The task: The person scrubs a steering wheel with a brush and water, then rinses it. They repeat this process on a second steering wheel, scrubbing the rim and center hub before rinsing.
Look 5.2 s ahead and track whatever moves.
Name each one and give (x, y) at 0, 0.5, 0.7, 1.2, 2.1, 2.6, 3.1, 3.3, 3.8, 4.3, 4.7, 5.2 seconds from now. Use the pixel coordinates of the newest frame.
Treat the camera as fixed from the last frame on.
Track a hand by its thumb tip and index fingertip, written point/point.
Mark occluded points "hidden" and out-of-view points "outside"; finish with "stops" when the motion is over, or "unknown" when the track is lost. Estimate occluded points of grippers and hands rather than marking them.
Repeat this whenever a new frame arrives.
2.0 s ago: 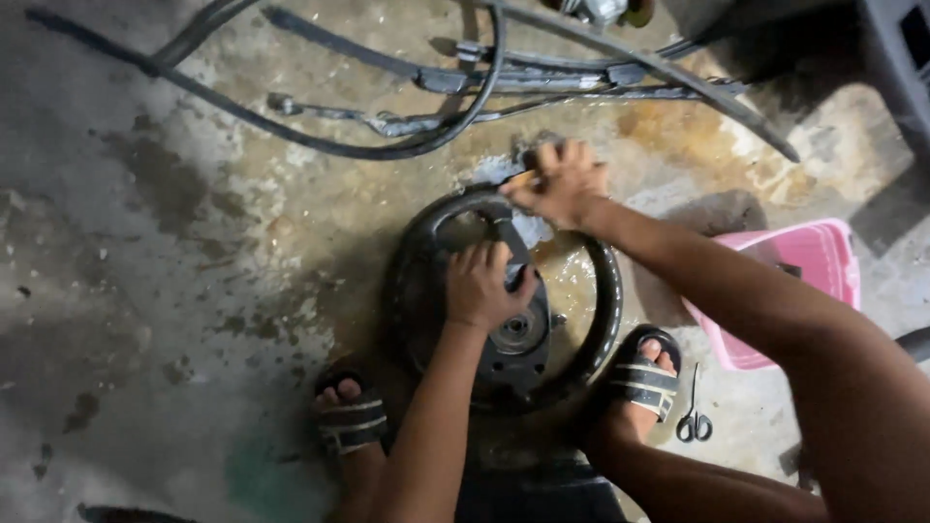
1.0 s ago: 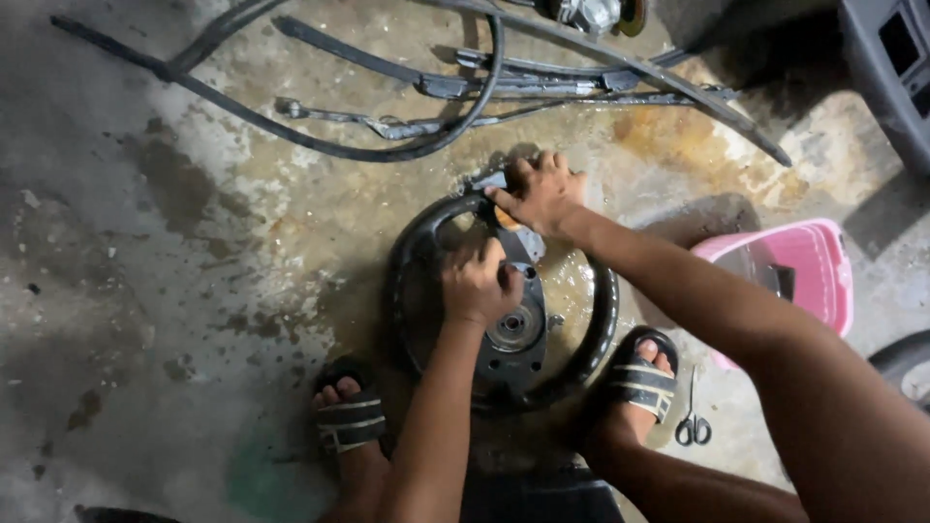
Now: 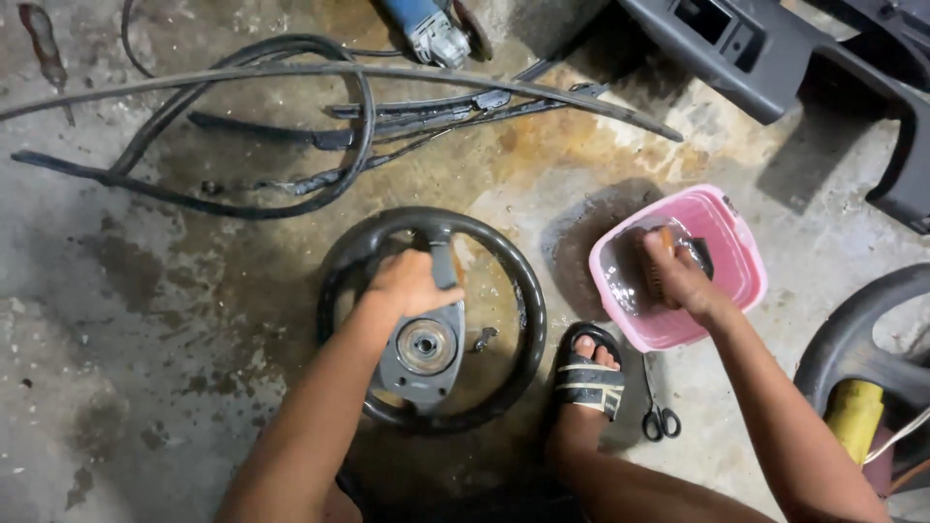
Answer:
black steering wheel with bare grey hub: (432, 320) (388, 314) (385, 318) (379, 314) stops
wooden scrub brush: (658, 264) (653, 269) (538, 320) (471, 288) (489, 318) (465, 271) (483, 320) (481, 312) (506, 326) (632, 265) (519, 306) (482, 293)
left hand: (475, 293)/(428, 281) (451, 341)/(444, 297) stops
right hand: (652, 239)/(668, 257) (652, 271)/(654, 258) (528, 334)/(549, 289) (473, 310)/(476, 272) (485, 339)/(481, 306) (467, 291)/(468, 255) (482, 343)/(480, 305) (479, 328)/(479, 289) (506, 349)/(503, 308) (617, 269)/(637, 254) (503, 328)/(526, 292) (482, 308)/(475, 246)

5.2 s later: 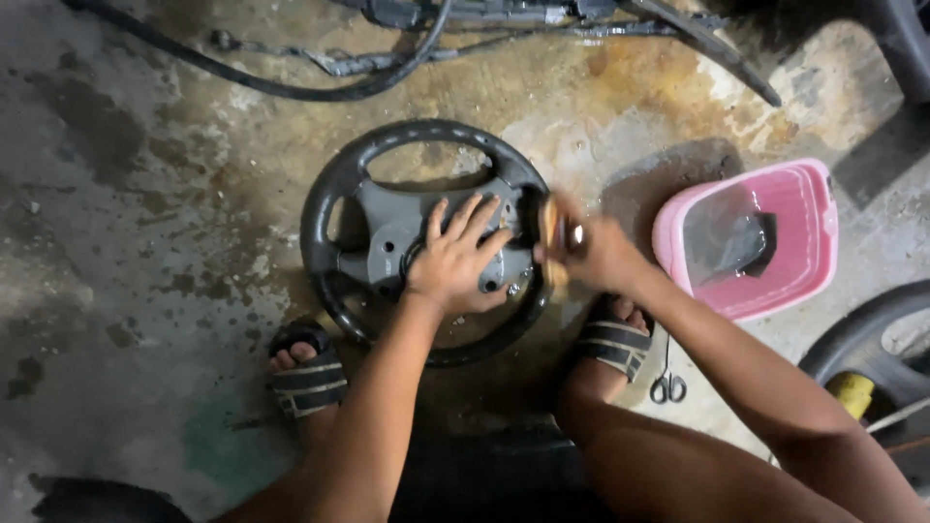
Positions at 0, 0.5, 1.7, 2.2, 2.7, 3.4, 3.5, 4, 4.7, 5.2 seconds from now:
wooden scrub brush: (552, 244) (557, 227) (548, 248) (547, 261) (541, 270) (546, 254) (526, 283) (523, 282) (707, 245) (575, 282)
left hand: (501, 291)/(506, 235) (501, 292)/(508, 235) (500, 291)/(506, 232) (500, 291)/(506, 233) (499, 291)/(504, 233) (499, 291)/(510, 224) (488, 299)/(512, 217) (488, 302)/(501, 209) (494, 293)/(505, 210) (496, 293)/(510, 214)
right hand: (549, 261)/(556, 191) (545, 244)/(558, 176) (540, 263)/(548, 191) (540, 280)/(539, 250) (531, 293)/(527, 225) (533, 270)/(546, 204) (501, 299)/(509, 220) (510, 298)/(510, 222) (674, 249)/(721, 196) (560, 300)/(585, 241)

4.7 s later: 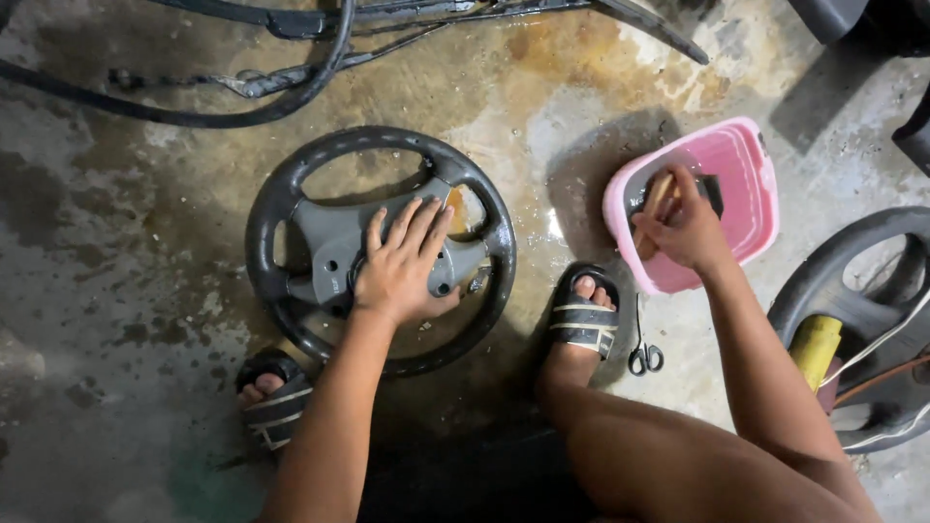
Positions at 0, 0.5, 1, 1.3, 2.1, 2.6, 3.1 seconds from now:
wooden scrub brush: (655, 214) (530, 270) (514, 248) (489, 194) (487, 197) (506, 229) (518, 254)
right hand: (624, 222)/(662, 163) (517, 290)/(534, 228) (515, 271)/(517, 231) (491, 215)/(485, 179) (487, 214)/(485, 181) (504, 249)/(511, 216) (515, 271)/(524, 234)

